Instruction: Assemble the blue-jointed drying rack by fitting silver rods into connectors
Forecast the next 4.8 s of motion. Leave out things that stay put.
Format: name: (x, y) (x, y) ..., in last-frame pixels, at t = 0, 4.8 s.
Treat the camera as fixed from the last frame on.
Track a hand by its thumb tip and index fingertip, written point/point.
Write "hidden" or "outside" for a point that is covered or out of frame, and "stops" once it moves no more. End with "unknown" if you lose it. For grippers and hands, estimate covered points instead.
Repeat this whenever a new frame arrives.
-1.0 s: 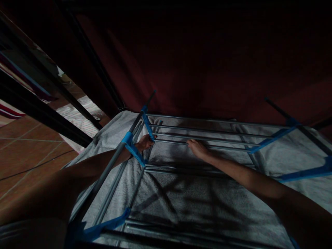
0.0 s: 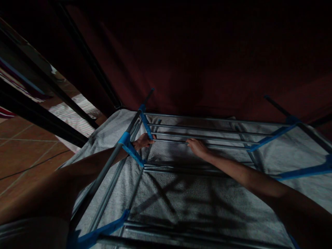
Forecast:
left hand: (156, 143)/(155, 140) (123, 174)/(125, 166)
right hand: (189, 145)/(186, 145) (214, 171)/(210, 168)

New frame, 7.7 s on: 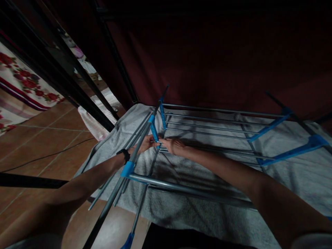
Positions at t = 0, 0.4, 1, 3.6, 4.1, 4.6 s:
left hand: (162, 146)/(161, 141) (163, 144)/(160, 142) (162, 145)/(159, 142) (159, 143)/(154, 146) (159, 143)/(154, 145) (157, 146)/(156, 148)

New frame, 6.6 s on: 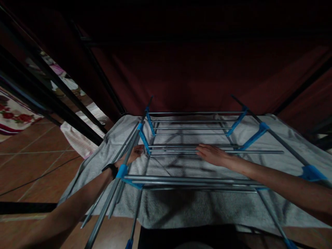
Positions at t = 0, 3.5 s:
blue-jointed drying rack frame: (192, 154) (192, 147)
left hand: (144, 153)/(145, 148) (264, 128)/(254, 130)
right hand: (198, 153)/(197, 155) (248, 157)/(241, 158)

